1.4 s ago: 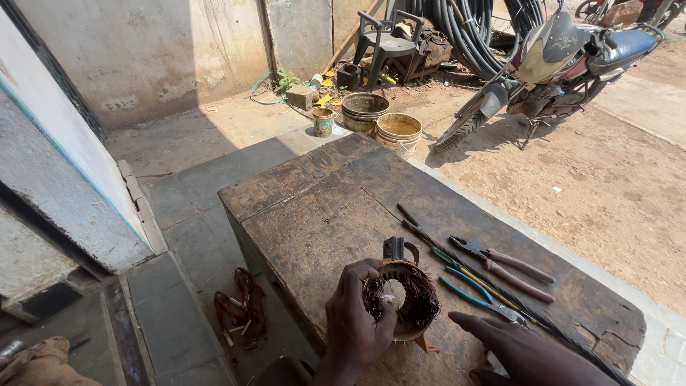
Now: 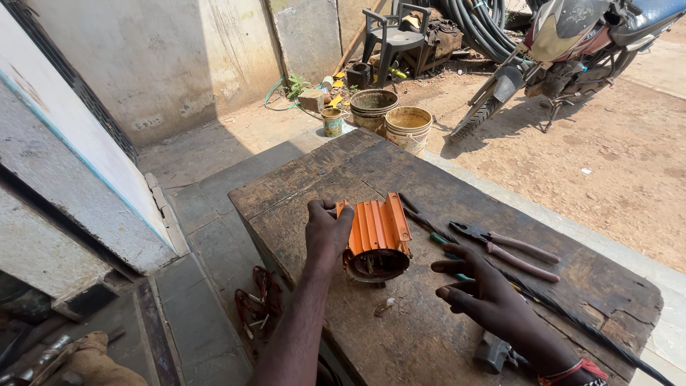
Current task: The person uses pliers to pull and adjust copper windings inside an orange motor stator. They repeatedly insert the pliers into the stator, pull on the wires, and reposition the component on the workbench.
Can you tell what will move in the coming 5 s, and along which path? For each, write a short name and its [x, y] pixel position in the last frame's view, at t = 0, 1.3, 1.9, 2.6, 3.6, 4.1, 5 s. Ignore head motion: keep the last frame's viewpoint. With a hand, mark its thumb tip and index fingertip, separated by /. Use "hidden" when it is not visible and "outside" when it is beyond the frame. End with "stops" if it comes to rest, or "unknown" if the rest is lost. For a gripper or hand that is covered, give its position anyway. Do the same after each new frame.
orange motor stator: [375, 238] [346, 246] [356, 276] [369, 281] [369, 287] [379, 295] [370, 297]
green-handled screwdriver with yellow shaft: [446, 243] [446, 243] [446, 243] [446, 243] [446, 243] [453, 248] [465, 192]
left hand: [347, 208]/[329, 204] [334, 227]/[333, 219] [361, 309]/[344, 290] [390, 291]/[359, 244] [385, 304]/[367, 256] [396, 314]/[375, 263] [404, 266]/[414, 251]
right hand: [438, 287]/[440, 243] [426, 334]/[423, 287] [469, 304]/[472, 276] [458, 307]/[460, 278] [505, 274]/[502, 272] [489, 262]/[485, 260] [442, 228]/[439, 220]

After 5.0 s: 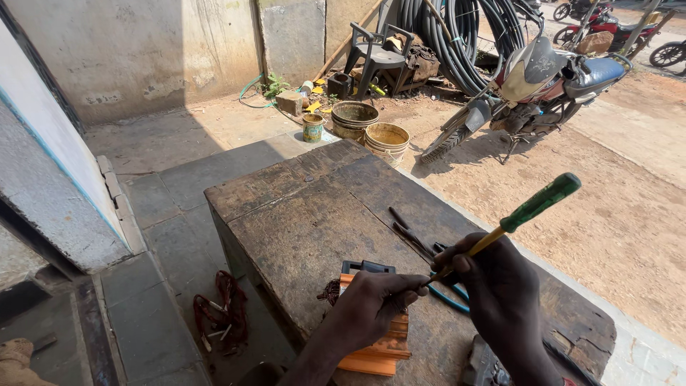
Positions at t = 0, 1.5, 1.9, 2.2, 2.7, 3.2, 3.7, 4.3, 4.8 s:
orange motor stator: [375, 327] [370, 331] [372, 324] [370, 326] [374, 334] [385, 343] [384, 333] [372, 335] [382, 337]
green-handled screwdriver with yellow shaft: [499, 231] [464, 246] [418, 243] [408, 246] [468, 251] [451, 246] [464, 239] [516, 222] [475, 236]
left hand: [414, 296]/[423, 280] [413, 302]/[415, 296] [410, 300]/[419, 292] [411, 299]/[421, 299] [424, 309]/[431, 297] [448, 301]/[440, 259] [433, 287]/[439, 269] [399, 298]/[402, 294] [387, 288]/[401, 279]
right hand: [461, 262]/[456, 252] [465, 246]/[495, 186] [484, 161]/[459, 194] [475, 199]/[456, 191] [464, 262]/[458, 231] [431, 277]/[427, 261] [454, 258]/[449, 239] [502, 245]/[502, 226] [458, 253]/[460, 233]

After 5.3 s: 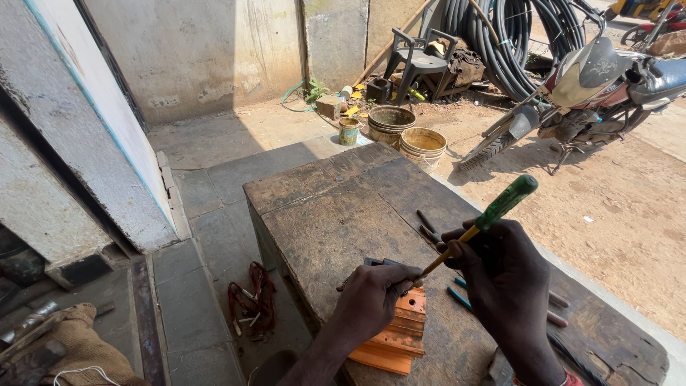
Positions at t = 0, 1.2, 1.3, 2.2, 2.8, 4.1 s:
green-handled screwdriver with yellow shaft: [476, 228] [468, 225] [467, 226] [414, 226] [443, 222] [424, 253]
left hand: [409, 281]/[419, 273] [410, 280]/[420, 278] [410, 282]/[420, 278] [414, 280]/[421, 281] [421, 287]/[421, 280] [378, 246]/[387, 261]
right hand: [458, 245]/[468, 229] [449, 245]/[464, 227] [449, 244]/[464, 226] [474, 146]/[455, 173] [416, 266]/[421, 230] [472, 261]/[474, 276]

